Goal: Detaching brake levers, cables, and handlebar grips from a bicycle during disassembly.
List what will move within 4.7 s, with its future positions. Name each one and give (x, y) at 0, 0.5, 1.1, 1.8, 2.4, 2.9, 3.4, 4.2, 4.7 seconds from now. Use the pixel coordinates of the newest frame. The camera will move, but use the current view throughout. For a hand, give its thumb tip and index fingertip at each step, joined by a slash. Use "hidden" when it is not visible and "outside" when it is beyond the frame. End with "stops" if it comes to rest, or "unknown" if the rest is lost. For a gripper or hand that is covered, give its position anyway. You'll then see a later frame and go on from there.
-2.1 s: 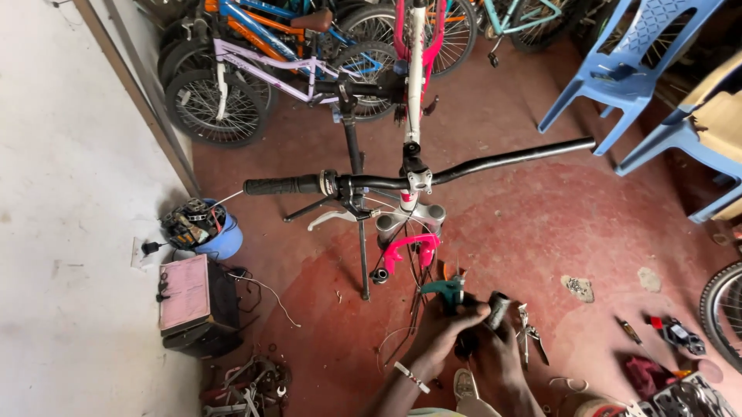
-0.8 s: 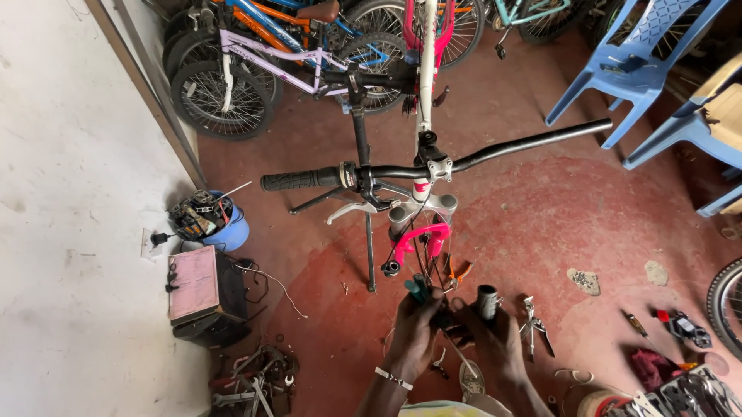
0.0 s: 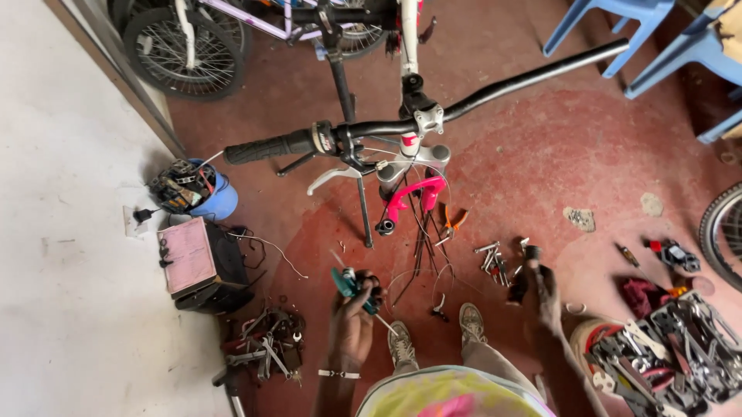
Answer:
teal T-handle hex wrench: (359, 297) (456, 303) (426, 312) (412, 280) (421, 300) (431, 298) (489, 294) (644, 236) (588, 135)
black rubber handlebar grip: (524, 273) (492, 291) (431, 310) (415, 280) (426, 299) (433, 302) (490, 299) (666, 260) (593, 156)
silver and black brake lever with cable: (439, 309) (439, 309) (439, 309) (439, 309) (439, 309) (462, 301) (537, 296) (657, 227) (623, 204)
left hand: (371, 287)/(370, 275) (478, 299)/(473, 292) (434, 305)/(428, 304) (420, 279)/(416, 281) (432, 298)/(430, 302) (439, 299)/(440, 294) (516, 300)/(497, 281) (741, 281)/(717, 232) (676, 176)/(604, 103)
right hand: (533, 258)/(518, 277) (484, 297)/(490, 286) (461, 315)/(462, 319) (438, 246)/(437, 245) (446, 299)/(447, 292) (457, 304)/(461, 302) (547, 305)/(540, 303) (652, 263)/(662, 257) (637, 212)/(628, 206)

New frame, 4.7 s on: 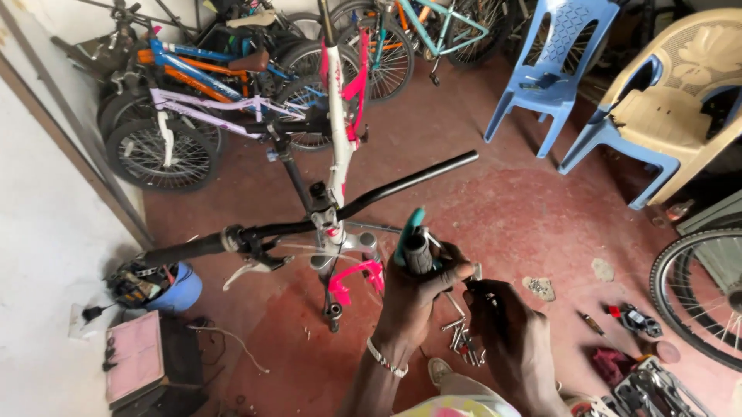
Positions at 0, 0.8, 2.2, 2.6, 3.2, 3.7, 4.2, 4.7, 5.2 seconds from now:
teal T-handle hex wrench: (412, 237) (429, 254) (391, 191) (357, 195) (356, 189) (359, 186) (377, 168) (393, 172) (394, 167)
black rubber handlebar grip: (419, 255) (446, 265) (376, 202) (374, 203) (374, 197) (377, 195) (391, 186) (398, 187) (398, 183)
silver and black brake lever with cable: (481, 290) (544, 200) (535, 175) (517, 168) (505, 174) (514, 170) (515, 167) (494, 175) (447, 188)
small silver hex key: hidden hidden (529, 172) (509, 165) (512, 169) (514, 172) hidden hidden hidden
black bicycle handlebar with pink fork: (326, 219) (326, 219) (333, 212) (334, 214) (333, 213) (335, 213) (333, 210) (340, 214) (342, 214)
left hand: (471, 271)/(429, 209) (458, 247)/(455, 245) (408, 192)/(394, 184) (390, 198)/(369, 180) (389, 189)/(366, 192) (395, 187)/(367, 187) (385, 199)/(380, 184) (402, 194)/(391, 181) (405, 186)/(391, 177)
right hand: (475, 299)/(473, 293) (517, 216)/(534, 201) (511, 170)/(502, 157) (498, 151)/(493, 143) (493, 153)/(483, 156) (487, 149)/(486, 165) (500, 152)/(488, 167) (498, 164)/(483, 162) (440, 182)/(429, 188)

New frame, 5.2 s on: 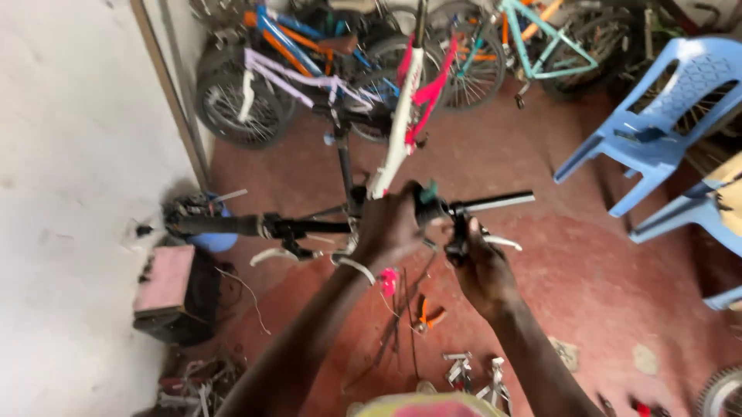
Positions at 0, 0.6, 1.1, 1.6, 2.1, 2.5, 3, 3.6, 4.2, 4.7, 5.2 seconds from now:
teal T-handle hex wrench: (428, 195) (390, 165) (388, 171) (305, 218) (294, 199) (420, 198) (470, 212) (489, 199) (486, 198) (490, 196) (463, 188)
black rubber handlebar grip: (427, 212) (368, 161) (370, 197) (300, 234) (311, 211) (430, 215) (473, 230) (492, 216) (490, 214) (495, 212) (471, 213)
silver and black brake lever with cable: (475, 235) (456, 239) stops
black twist gear shifter: (348, 312) (348, 312) (348, 312) (348, 312) (348, 312) (483, 291) (487, 282) (556, 222) (500, 290) (529, 314) (553, 335)
black bicycle handlebar with pink fork: (362, 226) (362, 226) (362, 226) (362, 226) (321, 223) (318, 194) stops
left hand: (433, 217)/(421, 203) (368, 133)/(389, 147) (414, 183)/(399, 191) (334, 234)/(329, 223) (326, 203)/(314, 195) (407, 225)/(411, 202) (444, 238)/(455, 220) (466, 224)/(476, 204) (477, 228)/(477, 207) (485, 225)/(482, 204) (461, 211)/(452, 203)
right hand: (474, 223)/(461, 225) (483, 244)/(467, 258) (465, 233)/(450, 259) (365, 248)/(372, 244) (444, 302)/(447, 306) (506, 258)/(504, 266) (477, 300)/(508, 278) (519, 291)/(499, 287) (491, 297)/(497, 280) (511, 313)/(522, 310) (572, 317)/(545, 312)

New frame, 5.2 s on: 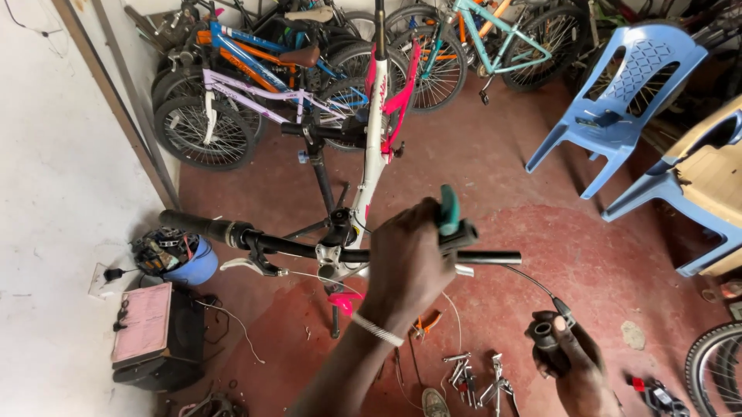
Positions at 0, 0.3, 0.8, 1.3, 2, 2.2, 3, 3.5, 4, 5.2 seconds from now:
teal T-handle hex wrench: (448, 212) (393, 242) (386, 244) (364, 241) (385, 273) (404, 267) (402, 261) (377, 269) (357, 257) (358, 306)
black rubber handlebar grip: (459, 237) (402, 260) (394, 265) (370, 259) (399, 292) (414, 285) (401, 276) (383, 285) (356, 274) (356, 321)
silver and black brake lever with cable: (461, 271) (461, 271) (461, 271) (461, 271) (461, 271) (461, 271) (458, 295) (454, 272) stops
black twist gear shifter: (548, 342) (572, 320) (573, 251) (531, 280) (540, 279) (530, 274) (543, 255) (538, 263) (535, 277) (455, 280)
black bicycle handlebar with pink fork: (328, 254) (339, 260) (332, 260) (328, 259) (338, 261) (338, 261) (332, 261) (326, 258) (329, 261) (319, 269)
left hand: (449, 235)/(439, 230) (417, 261)/(390, 253) (405, 262)/(385, 264) (391, 268)/(379, 254) (423, 273)/(395, 251) (438, 267)/(426, 257) (436, 260)/(412, 290) (387, 282)/(373, 268) (378, 266)/(362, 261) (390, 310)/(386, 317)
right hand: (565, 321)/(537, 318) (582, 288)/(561, 304) (593, 247)/(578, 242) (518, 288)/(521, 272) (530, 297)/(552, 285) (523, 291)/(537, 264) (549, 264)/(556, 243) (542, 266)/(541, 249) (539, 280)/(544, 265) (473, 274)/(471, 248)

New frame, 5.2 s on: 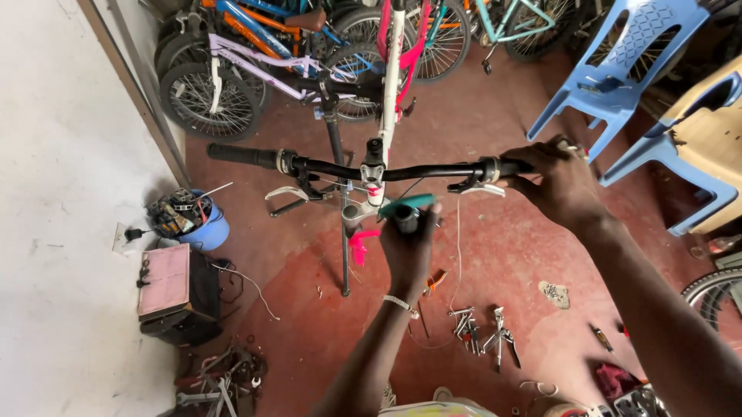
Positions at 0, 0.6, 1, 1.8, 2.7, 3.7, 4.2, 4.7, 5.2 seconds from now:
teal T-handle hex wrench: (407, 206) (443, 226) (448, 229) (439, 196) (435, 252) (391, 227) (405, 223) (424, 258) (427, 240)
black rubber handlebar grip: (405, 219) (437, 229) (432, 224) (433, 212) (420, 255) (386, 238) (401, 242) (410, 252) (419, 250)
silver and black brake lever with cable: (477, 186) (487, 217) (492, 210) (504, 199) (518, 177) (507, 187) (510, 183) (507, 188) (506, 192)
black twist gear shifter: (499, 168) (529, 199) (533, 198) (543, 153) stops
small silver hex key: hidden hidden hidden hidden (495, 242) (491, 251) (490, 248) (488, 253) (492, 257)
black bicycle handlebar with pink fork: (372, 174) (382, 183) (381, 182) (396, 179) stops
left hand: (436, 206)/(431, 216) (477, 214)/(453, 228) (476, 205)/(454, 229) (462, 195)/(447, 203) (456, 248)/(441, 247) (420, 236)/(395, 233) (420, 233)/(388, 218) (421, 270)/(415, 263) (441, 271)/(430, 250)
right hand: (505, 182)/(504, 158) (511, 184)/(504, 177) (525, 181)/(526, 174) (459, 205)/(457, 213) (499, 172)/(474, 187) (484, 185)/(469, 198) (487, 182)/(472, 197) (484, 186)/(468, 201) (482, 190)/(468, 205)

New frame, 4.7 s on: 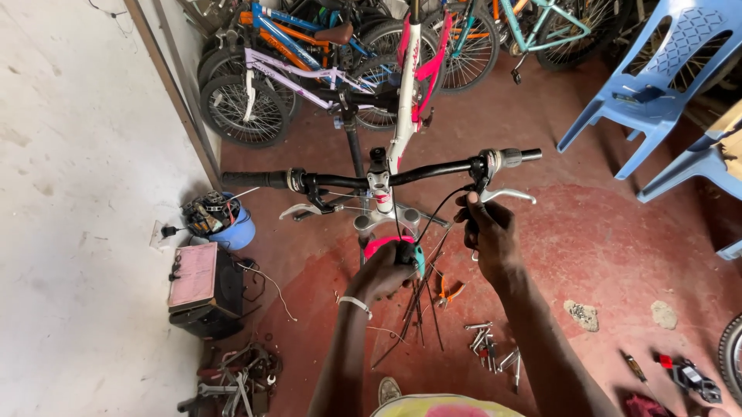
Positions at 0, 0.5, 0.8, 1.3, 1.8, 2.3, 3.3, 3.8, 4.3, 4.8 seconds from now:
teal T-handle hex wrench: (417, 259) (420, 242) (369, 264) (304, 296) (421, 215) (428, 223) (416, 286) (438, 382) outside outside
black rubber handlebar grip: (405, 254) (412, 252) (366, 284) (301, 299) (422, 219) (441, 244) (557, 262) (519, 315) (443, 377) outside
silver and black brake lever with cable: (492, 192) (489, 196) (500, 194) (506, 175) (506, 175) (506, 175) (506, 175) (506, 175) (506, 175) hidden
small silver hex key: (475, 256) (478, 261) (496, 259) (470, 251) (485, 262) hidden hidden (500, 357) hidden hidden
left hand: (414, 271)/(409, 265) (432, 273)/(424, 252) (383, 277)/(369, 271) (314, 278)/(314, 289) (442, 189)/(439, 193) (431, 202)/(449, 207) (419, 262)/(421, 258) (448, 352)/(445, 354) outside outside/(369, 416)
right hand: (471, 191)/(458, 205) (469, 194)/(458, 208) (484, 193)/(472, 209) (464, 197)/(459, 203) (475, 210)/(473, 208) (461, 262)/(471, 257) (564, 281)/(539, 277) (524, 325)/(504, 333) (449, 393)/(443, 412) outside

